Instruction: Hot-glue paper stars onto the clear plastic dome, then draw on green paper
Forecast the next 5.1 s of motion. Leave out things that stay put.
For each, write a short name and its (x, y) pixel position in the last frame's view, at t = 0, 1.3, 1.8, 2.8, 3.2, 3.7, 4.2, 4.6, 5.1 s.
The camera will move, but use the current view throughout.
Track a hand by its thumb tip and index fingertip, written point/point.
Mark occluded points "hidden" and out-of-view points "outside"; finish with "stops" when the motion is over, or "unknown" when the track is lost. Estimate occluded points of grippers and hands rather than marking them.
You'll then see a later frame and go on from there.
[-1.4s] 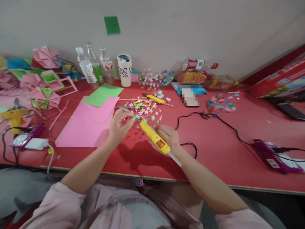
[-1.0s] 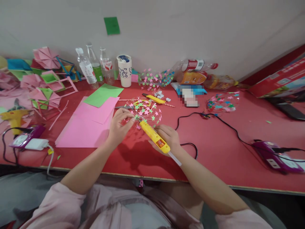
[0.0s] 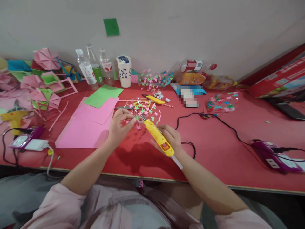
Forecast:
yellow hot glue gun: (159, 137) (147, 152) stops
left hand: (134, 118)/(135, 120) (137, 124)/(133, 130) (139, 127)/(143, 128) (136, 125)/(136, 122) (139, 129)/(140, 126) (138, 128)/(142, 127) stops
right hand: (151, 138)/(153, 133) (143, 131)/(139, 132) (147, 132)/(146, 135) (149, 129)/(149, 131) (147, 130)/(147, 132) (145, 131)/(145, 133) (146, 129)/(146, 131) stops

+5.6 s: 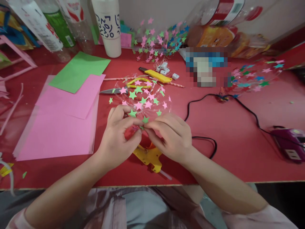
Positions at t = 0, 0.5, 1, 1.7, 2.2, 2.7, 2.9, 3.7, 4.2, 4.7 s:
left hand: (137, 125)/(142, 126) (138, 122)/(140, 126) (138, 122)/(140, 124) (138, 120)/(139, 123) (137, 119)/(139, 123) (138, 122)/(142, 122) (138, 122)/(143, 122) (130, 118)/(132, 117) (107, 101)/(100, 107) (51, 76)/(65, 108)
right hand: (147, 127)/(145, 128) (147, 126)/(144, 125) (148, 126)/(144, 124) (148, 125)/(145, 124) (148, 125)/(144, 124) (146, 124)/(146, 123) (147, 123)/(146, 125) (152, 123)/(146, 121) (164, 118)/(156, 116) (190, 102)/(180, 101)

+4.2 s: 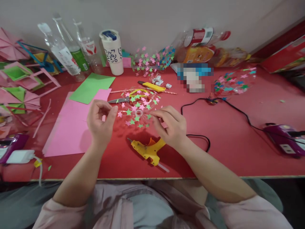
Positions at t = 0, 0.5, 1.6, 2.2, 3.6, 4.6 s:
yellow hot glue gun: (148, 151) (148, 151) (176, 123) (187, 125) stops
thin wire string light with white battery box: hidden hidden hidden hidden (176, 72) (193, 57)
left hand: (114, 106)/(110, 111) (81, 92)/(87, 113) (108, 114)/(107, 123) (137, 145)/(146, 142) (113, 104)/(109, 96) unknown
right hand: (155, 117)/(149, 116) (172, 104)/(165, 103) (190, 115)/(176, 111) (146, 150)/(146, 147) (175, 69)/(174, 71) (198, 52)/(202, 44)

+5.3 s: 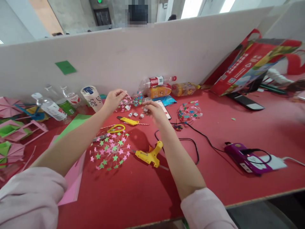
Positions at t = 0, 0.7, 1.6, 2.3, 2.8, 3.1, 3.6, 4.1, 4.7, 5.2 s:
thin wire string light with white battery box: (144, 109) (142, 109) (140, 105) (136, 101) (124, 111) (123, 109) (127, 105) (125, 110) (146, 102) (151, 108)
coiled wire string light with white battery box: hidden hidden (131, 107) (125, 102) (118, 99) (120, 97) (117, 93) (108, 110) (118, 98) (127, 103)
left hand: (126, 92)/(127, 96) (138, 109)/(136, 109) (139, 102)/(133, 110) (122, 94)/(123, 101) (118, 92)/(117, 102) (118, 92)/(121, 99) (122, 80)/(120, 92) (116, 105)/(103, 112) (116, 88)/(108, 99) (127, 95)/(127, 101)
right hand: (145, 107)/(144, 105) (141, 103)/(139, 105) (140, 105)/(140, 106) (135, 105)/(137, 108) (124, 114)/(125, 115) (124, 115)/(120, 113) (129, 114)/(125, 105) (133, 108)/(124, 116) (150, 99)/(144, 94) (154, 112)/(149, 111)

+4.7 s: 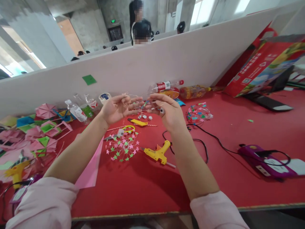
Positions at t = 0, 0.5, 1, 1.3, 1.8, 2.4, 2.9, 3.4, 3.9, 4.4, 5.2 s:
thin wire string light with white battery box: (152, 104) (157, 110) (148, 114) (156, 106) (159, 104) (155, 103) (151, 106) (151, 104) (155, 103) (152, 103) (161, 105)
coiled wire string light with white battery box: (130, 102) (137, 106) (140, 108) (143, 106) (141, 108) (144, 104) (144, 101) (144, 99) (142, 99) (141, 99) (131, 91)
left hand: (128, 94)/(122, 102) (136, 100)/(137, 105) (140, 103)/(141, 107) (143, 106)/(144, 106) (143, 112)/(143, 108) (145, 108)/(142, 101) (147, 100)/(147, 100) (144, 99)/(144, 97) (141, 97)/(140, 99) (140, 97)/(138, 100) (132, 86)/(129, 93)
right hand: (155, 102)/(150, 98) (160, 114)/(156, 113) (148, 115)/(150, 119) (155, 106)/(158, 110) (161, 101)/(161, 104) (158, 102)/(155, 101) (152, 105)/(149, 106) (153, 105)/(151, 107) (158, 101)/(158, 104) (153, 106)/(151, 109) (161, 106)/(163, 106)

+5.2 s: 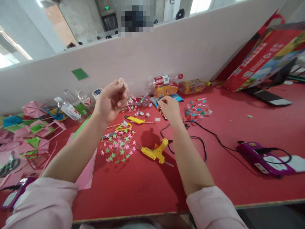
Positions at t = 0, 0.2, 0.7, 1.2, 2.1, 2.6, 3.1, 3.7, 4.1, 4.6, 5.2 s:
thin wire string light with white battery box: (159, 102) (169, 101) (193, 94) (165, 94) (165, 95) (154, 110) (115, 131) (105, 161) (97, 171) (110, 185) (93, 226)
coiled wire string light with white battery box: (124, 87) (109, 85) (115, 98) hidden hidden hidden hidden hidden hidden hidden hidden
left hand: (126, 81)/(122, 90) (106, 71)/(107, 83) (117, 92)/(115, 93) unknown
right hand: (159, 102)/(161, 103) (171, 96)/(172, 96) (194, 88)/(195, 90) (165, 88)/(165, 92) (165, 87)/(165, 93) (172, 90)/(166, 88) (117, 119)/(110, 113) (111, 133)/(105, 126) (111, 155)/(112, 155) (140, 156)/(135, 146) (103, 225)/(92, 202)

